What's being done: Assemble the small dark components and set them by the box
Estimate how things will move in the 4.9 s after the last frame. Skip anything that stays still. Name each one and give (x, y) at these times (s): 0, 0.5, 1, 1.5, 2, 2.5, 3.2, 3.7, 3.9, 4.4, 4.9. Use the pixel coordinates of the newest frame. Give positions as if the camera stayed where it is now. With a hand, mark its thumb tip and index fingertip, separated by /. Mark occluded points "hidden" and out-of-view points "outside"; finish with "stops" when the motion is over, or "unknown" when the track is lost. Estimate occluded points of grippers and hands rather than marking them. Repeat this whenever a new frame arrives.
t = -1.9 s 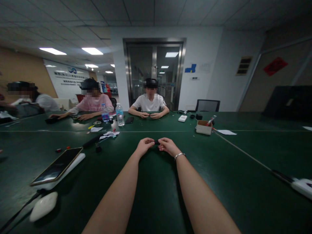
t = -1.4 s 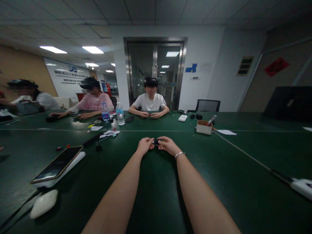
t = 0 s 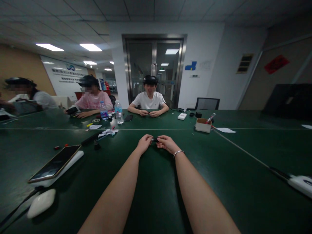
right hand: (157, 139)/(158, 138) (157, 139)/(158, 138) (157, 139)/(157, 138) (157, 139)/(157, 138) (157, 139)/(157, 138) (157, 139)/(158, 138) (158, 135)/(162, 129) (156, 139)/(157, 136) stops

